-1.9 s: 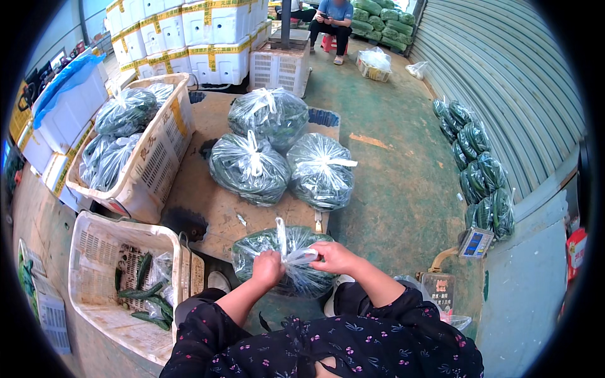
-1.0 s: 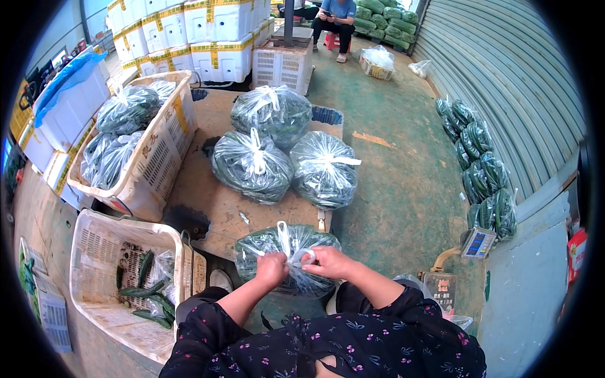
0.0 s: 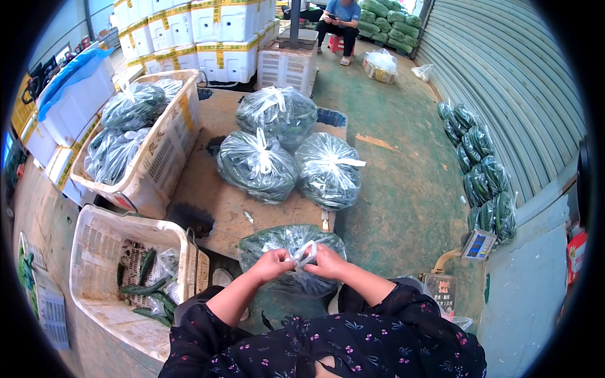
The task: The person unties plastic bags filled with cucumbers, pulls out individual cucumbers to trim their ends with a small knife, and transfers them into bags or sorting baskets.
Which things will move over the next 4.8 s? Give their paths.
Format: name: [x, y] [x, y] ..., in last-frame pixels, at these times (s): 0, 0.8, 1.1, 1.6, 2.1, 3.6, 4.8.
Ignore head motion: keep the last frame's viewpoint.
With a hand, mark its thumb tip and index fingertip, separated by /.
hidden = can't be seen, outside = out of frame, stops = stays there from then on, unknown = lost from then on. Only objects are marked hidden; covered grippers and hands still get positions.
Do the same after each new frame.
clear plastic bag: [291, 257] [290, 267] [300, 276] [286, 277] [290, 275] [287, 229] [292, 229]
bunch of cucumbers: [291, 250] [291, 250] [291, 250] [291, 250] [288, 270] [288, 239] [292, 238]
left hand: [294, 264]/[287, 267] [221, 242]/[245, 211] [222, 283]/[254, 245] [217, 268]/[249, 231] [218, 272]/[255, 242] [257, 266]/[235, 250] [292, 312]/[290, 304]
right hand: [306, 269]/[304, 253] [362, 222]/[357, 226] [391, 231]/[388, 238] [292, 306]/[280, 280] [316, 308]/[317, 305] [318, 184]/[320, 183] [332, 275]/[338, 267]

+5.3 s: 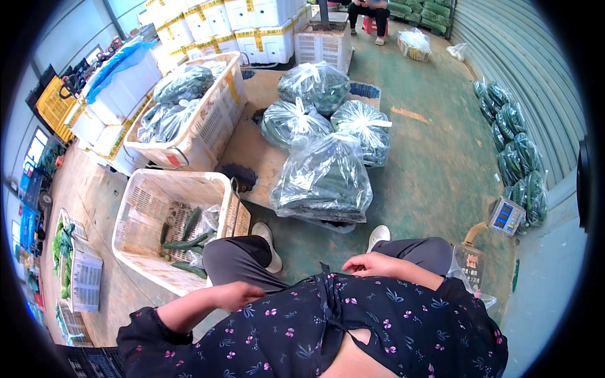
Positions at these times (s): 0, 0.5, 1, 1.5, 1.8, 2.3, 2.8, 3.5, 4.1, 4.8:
left hand: [263, 303]/[266, 301] [243, 325]/[250, 319] [251, 317]/[256, 310] [273, 305]/[277, 299] [250, 322]/[255, 317] [242, 320]/[246, 316] [250, 308]/[253, 304] [242, 326]/[245, 323] [277, 206]/[274, 204] [285, 222]/[285, 225]
right hand: [353, 278]/[345, 271] [347, 277]/[339, 270] [329, 279]/[323, 280] [325, 273]/[324, 273] [335, 270]/[334, 269] [333, 270]/[331, 266] [332, 274]/[332, 270] [335, 269]/[336, 266] [362, 212]/[363, 212] [358, 226]/[363, 225]

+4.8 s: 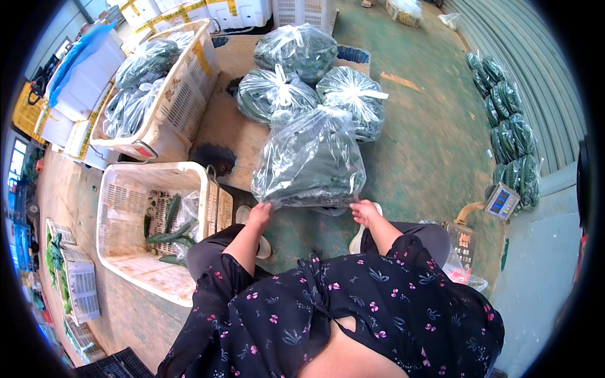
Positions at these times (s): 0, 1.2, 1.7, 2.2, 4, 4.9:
clear plastic bag: [310, 159] [311, 144] [306, 156] [287, 154] [238, 99] [207, 44]
bunch of cucumbers: [310, 168] [311, 161] [311, 166] [299, 160] [291, 160] [291, 160]
left hand: [270, 204]/[270, 208] [259, 122]/[253, 102] [295, 108]/[294, 115] [237, 98]/[240, 100] [144, 46]/[157, 44] [108, 11]/outside
right hand: [349, 205]/[354, 203] [363, 83]/[369, 89] [334, 99]/[333, 106] [341, 169]/[331, 176] [327, 115]/[323, 119] [325, 116]/[320, 116]

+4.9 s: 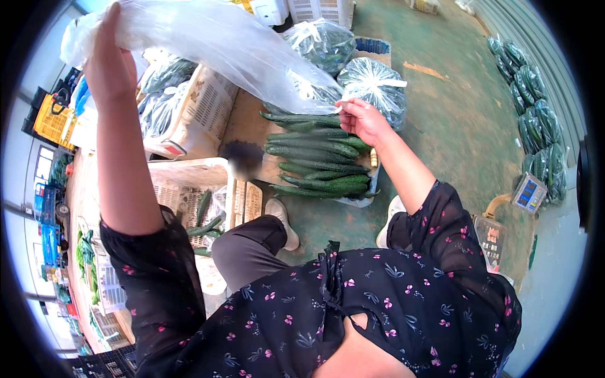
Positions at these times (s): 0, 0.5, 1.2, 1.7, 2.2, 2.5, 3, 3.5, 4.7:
clear plastic bag: [217, 47] [343, 175] [333, 249] [356, 243] [343, 238] [341, 233] [340, 235] [330, 235] [323, 237]
long green cucumber: hidden hidden [324, 184] [324, 184] [324, 184] [316, 185] [307, 185] [301, 184] [349, 180]
left hand: [120, 29]/[114, 11] [300, 272]/[307, 256] [274, 206]/[272, 209] [317, 238]/[330, 250] [327, 231]/[330, 226] [329, 225]/[330, 221] [322, 207]/[324, 201] [322, 207]/[324, 201] [290, 208]/[298, 209]
right hand: [343, 107]/[338, 107] [425, 89]/[418, 84] [405, 248]/[403, 240] [357, 206]/[357, 199] [357, 192]/[354, 185] [352, 198]/[350, 186] [331, 209]/[332, 200] [325, 215]/[328, 204] [327, 224]/[318, 205]

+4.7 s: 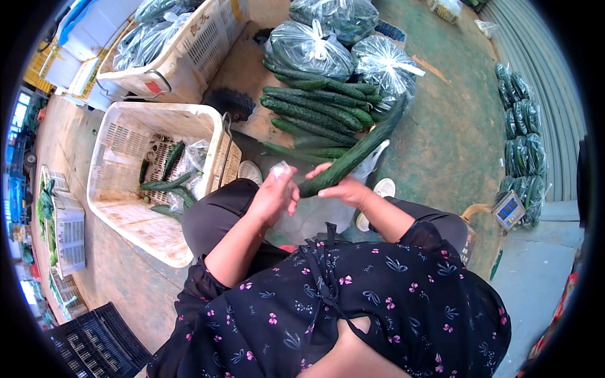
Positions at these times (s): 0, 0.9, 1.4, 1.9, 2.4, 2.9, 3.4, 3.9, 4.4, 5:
clear plastic bag: [321, 208] [334, 201] [320, 191] [326, 201] [324, 199] [330, 202] [320, 190] [331, 197] [329, 208] [321, 194]
long green cucumber: [361, 151] [329, 198] [329, 198] [329, 198] hidden hidden hidden hidden hidden hidden
long green cucumber: hidden [321, 152] [301, 153] [338, 138] [343, 156] [324, 217] [324, 217] [324, 217] [324, 217] hidden
long green cucumber: [302, 156] [302, 156] [302, 156] [302, 156] [302, 156] [302, 156] [308, 155] [319, 158] [320, 137] [331, 182]
left hand: [290, 169]/[296, 172] [298, 186]/[317, 184] [306, 195]/[322, 184] [297, 175]/[297, 154] [281, 165]/[298, 155] [295, 189]/[310, 176] [299, 191]/[312, 177] [292, 176]/[304, 163] [280, 164]/[295, 156] [279, 169]/[295, 161]
right hand: [324, 193]/[316, 172] [344, 163]/[342, 156] [324, 170]/[325, 157] [343, 127]/[331, 131] [319, 192]/[321, 180] [352, 202]/[350, 200] [349, 166]/[350, 156] [347, 171]/[352, 166] [336, 184]/[323, 185] [346, 212]/[344, 212]

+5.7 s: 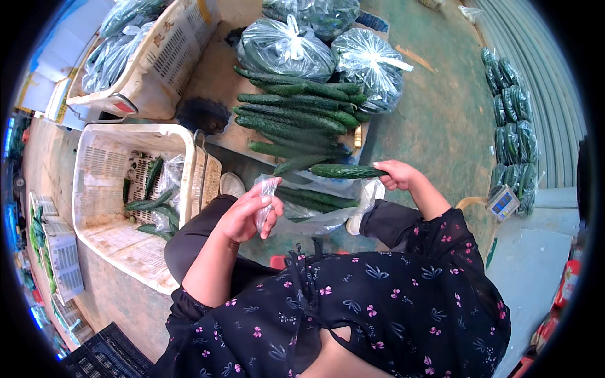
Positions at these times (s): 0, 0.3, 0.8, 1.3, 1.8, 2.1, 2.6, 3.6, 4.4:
clear plastic bag: [317, 206] [313, 209] [315, 207] [303, 203] [318, 205] [320, 210] [305, 206] [312, 206] [302, 214]
short green cucumber: [346, 171] [333, 170] [307, 195] hidden hidden hidden hidden hidden hidden
curved green cucumber: [302, 163] [302, 163] [302, 163] [300, 160] [336, 132] [316, 174] [317, 197] [317, 197] hidden
thick green cucumber: hidden hidden [285, 131] [285, 131] [285, 131] [285, 131] [282, 131] [257, 192] [262, 187]
small knife with pale handle: [357, 136] [357, 136] [357, 136] [357, 136] [357, 136] [357, 136] [357, 136] [357, 136] [380, 156]
left hand: [265, 197]/[280, 181] [266, 191]/[279, 177] [269, 195]/[280, 179] [275, 209]/[283, 186] [270, 201]/[281, 180] [265, 196]/[279, 178] [278, 203]/[286, 182] [253, 179]/[253, 188] [248, 171]/[255, 181]
right hand: [375, 162]/[372, 179] [368, 165]/[362, 187] [323, 209]/[323, 203] [313, 164]/[310, 160] [339, 135]/[331, 132] [312, 195]/[305, 184] [310, 150]/[313, 136] [335, 148]/[334, 150] [383, 160]/[388, 157]

